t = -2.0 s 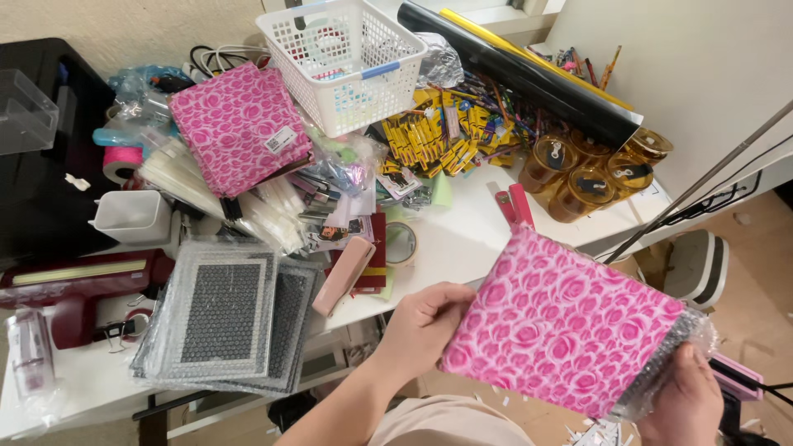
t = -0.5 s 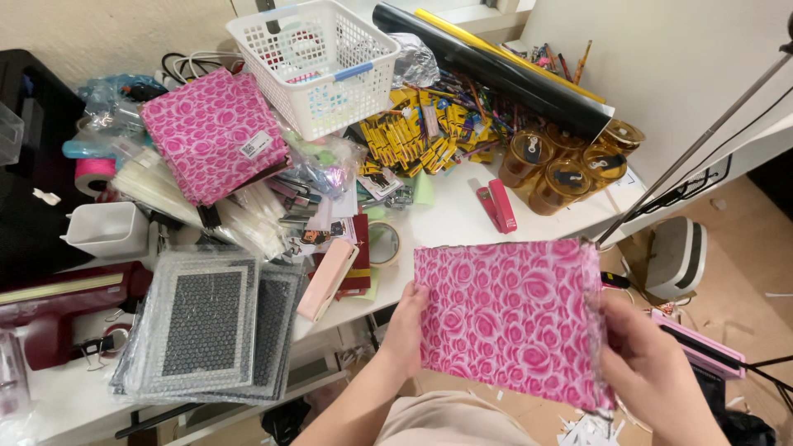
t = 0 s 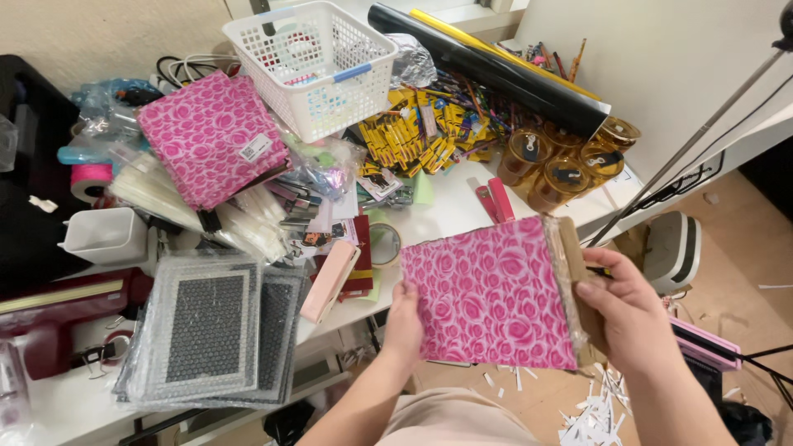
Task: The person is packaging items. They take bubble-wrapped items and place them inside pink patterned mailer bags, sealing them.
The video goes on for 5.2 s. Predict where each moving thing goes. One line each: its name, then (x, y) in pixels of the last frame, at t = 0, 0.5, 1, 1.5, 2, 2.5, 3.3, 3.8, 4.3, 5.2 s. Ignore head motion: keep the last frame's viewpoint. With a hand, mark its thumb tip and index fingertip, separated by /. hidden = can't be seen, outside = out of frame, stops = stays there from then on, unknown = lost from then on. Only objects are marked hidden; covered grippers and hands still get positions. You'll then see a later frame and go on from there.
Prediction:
pink rose-patterned mailer bag: (493, 295) (460, 264) (460, 239) (476, 207) (477, 217) (478, 223) (479, 228) (483, 233) (481, 232) (474, 227)
bubble-wrapped picture frame: (564, 295) (534, 218) hidden hidden hidden hidden hidden hidden hidden hidden
left hand: (410, 284)/(427, 281) (383, 264)/(392, 254) (388, 235)/(392, 233) (431, 236)/(397, 206) (443, 211)/(435, 193) (439, 223)/(437, 205) (442, 246)/(457, 213) (457, 215)/(459, 208) (455, 220)/(459, 211) (457, 206)/(457, 197)
right hand: (579, 290)/(578, 261) (527, 261)/(531, 244) (517, 251)/(521, 232) (527, 212)/(521, 181) (498, 200)/(489, 181) (537, 201)/(537, 198) (526, 217)/(526, 214) (527, 218)/(527, 211) (517, 228)/(518, 216) (566, 241)/(579, 223)

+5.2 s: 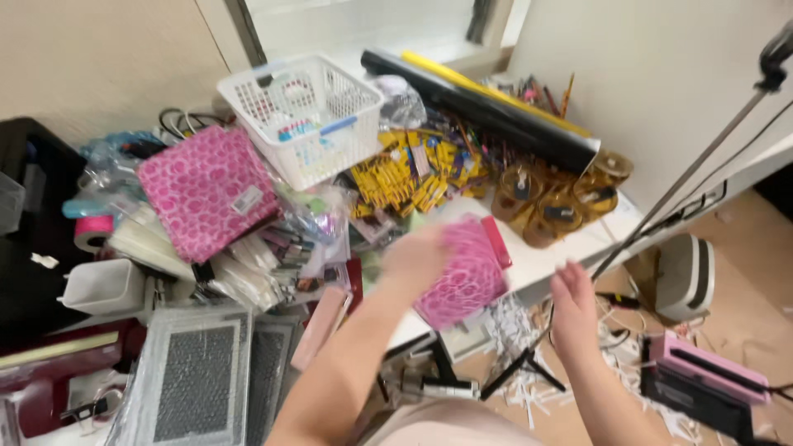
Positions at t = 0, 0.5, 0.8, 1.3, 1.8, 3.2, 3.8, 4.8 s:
pink rose-patterned mailer bag: (461, 273) (476, 274) (489, 294) (474, 258) (468, 282) (467, 289) (466, 289) (472, 285)
left hand: (444, 253)/(444, 243) (429, 284)/(443, 281) (445, 309)/(429, 260) (506, 286)/(463, 229) (462, 267)/(423, 223) (459, 273)/(407, 238) (458, 267)/(418, 235) (462, 265)/(420, 233)
right hand: (557, 284)/(570, 264) (504, 316)/(498, 291) (519, 303)/(507, 283) (468, 326)/(481, 248) (501, 302)/(486, 261) (479, 270)/(480, 262) (483, 279)/(486, 269) (470, 253)/(469, 264)

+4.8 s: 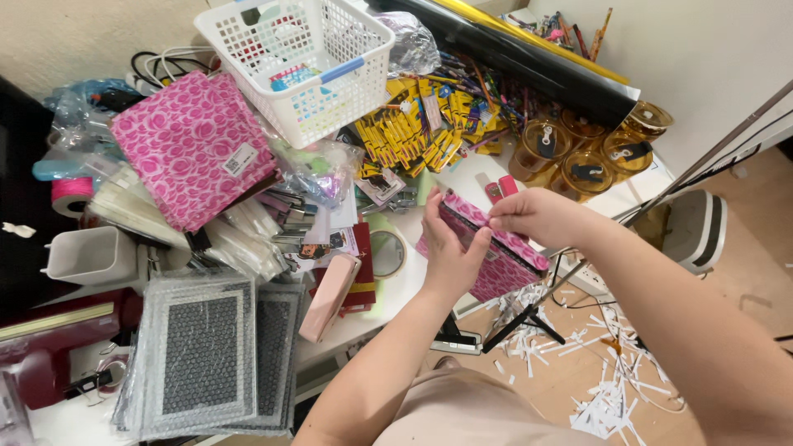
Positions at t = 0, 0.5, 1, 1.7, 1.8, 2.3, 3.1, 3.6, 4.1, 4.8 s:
left hand: (487, 232)/(439, 196) (488, 224)/(440, 192) (486, 225)/(439, 195) (486, 227)/(449, 199) (485, 226)/(450, 199) (487, 227)/(455, 203) (492, 233)/(450, 198) (495, 225)/(447, 190) (489, 223)/(447, 186) (489, 226)/(457, 179)
right hand: (495, 218)/(492, 230) (527, 268)/(521, 234) (546, 231)/(532, 217) (533, 271)/(532, 266) (533, 270)/(531, 268) (533, 265)/(537, 248) (526, 261)/(527, 246) (508, 231)/(504, 214) (556, 277)/(540, 243) (535, 281)/(534, 254)

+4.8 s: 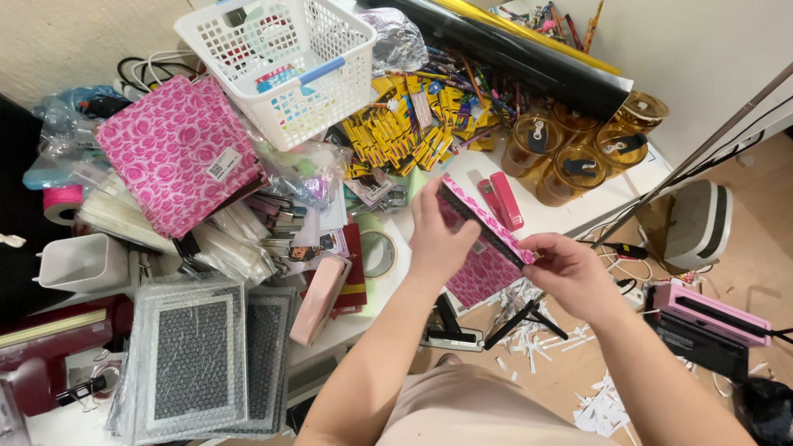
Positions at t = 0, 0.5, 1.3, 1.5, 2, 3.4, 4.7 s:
pink rose-patterned mailer bag: (486, 254) (486, 254) (481, 259) (481, 260) (476, 257) (462, 273) (469, 254)
left hand: (475, 224)/(442, 177) (496, 203)/(445, 178) (483, 223)/(442, 185) (480, 223)/(433, 185) (474, 228)/(434, 192) (440, 244)/(436, 239) (245, 270)/(240, 238)
right hand: (525, 279)/(523, 251) (523, 273)/(529, 245) (524, 271)/(528, 251) (534, 265)/(534, 251) (503, 279)/(512, 261) (483, 292)/(489, 280) (456, 314)/(462, 322)

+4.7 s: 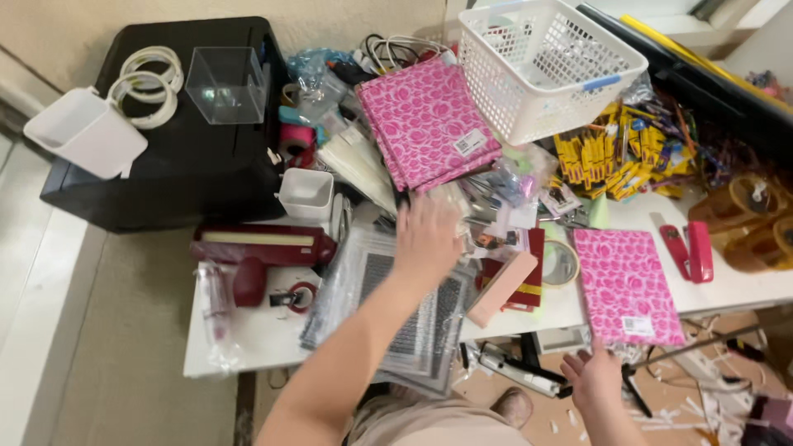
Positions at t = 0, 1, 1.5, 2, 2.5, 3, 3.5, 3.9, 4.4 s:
pink rose-patterned mailer bag: (428, 124) (613, 310) (622, 279) stops
bubble-wrapped picture frame: (403, 304) (403, 304) (403, 304) (382, 308) (416, 335) (592, 388) outside (652, 437) (628, 426)
left hand: (459, 237)/(457, 208) (455, 336)/(472, 288) (433, 280)/(415, 244) (443, 250)/(414, 236) (532, 360)/(507, 325) (571, 342)/(555, 311) (670, 386)/(648, 372) (593, 327)/(606, 300) (605, 325)/(606, 299)
right hand: (600, 339)/(599, 350) (615, 354)/(621, 347) (638, 339)/(619, 356) (557, 368)/(568, 355) (443, 376)/(444, 346) outside/(619, 374) outside outside outside

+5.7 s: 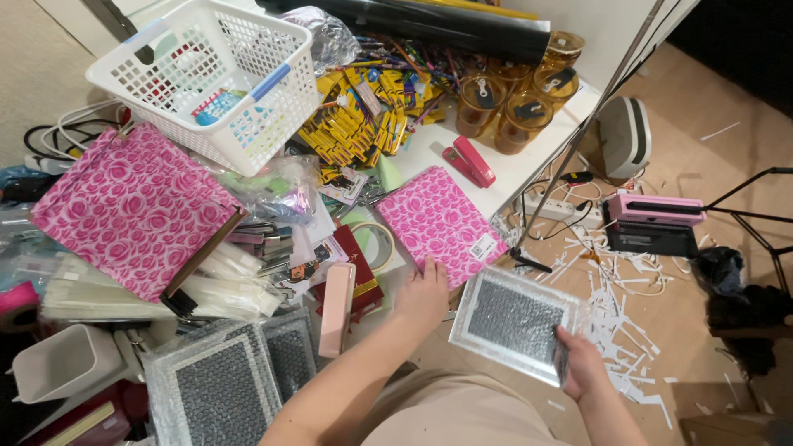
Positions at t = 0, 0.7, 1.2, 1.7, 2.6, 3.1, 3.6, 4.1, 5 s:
pink rose-patterned mailer bag: (440, 227) (440, 228) (446, 216) (473, 198) (459, 212) (469, 232) (457, 238) (449, 244) (449, 239)
bubble-wrapped picture frame: (517, 325) (515, 301) (540, 280) (591, 179) (487, 181) (487, 182) (532, 183) (524, 200) (458, 202)
left hand: (441, 291)/(439, 262) (440, 290)/(443, 263) (465, 288)/(454, 257) (492, 191)/(479, 167) (424, 201)/(438, 183) (459, 219)/(429, 176) (439, 205)/(433, 180) (398, 195)/(416, 192) (408, 183)/(420, 181)
right hand: (558, 328)/(557, 333) (555, 316)/(543, 310) (583, 284)/(570, 290) (643, 179)/(659, 190) (506, 191)/(517, 170) (505, 180)/(538, 175) (567, 173)/(596, 158) (556, 198)/(584, 185) (493, 218)/(485, 204)

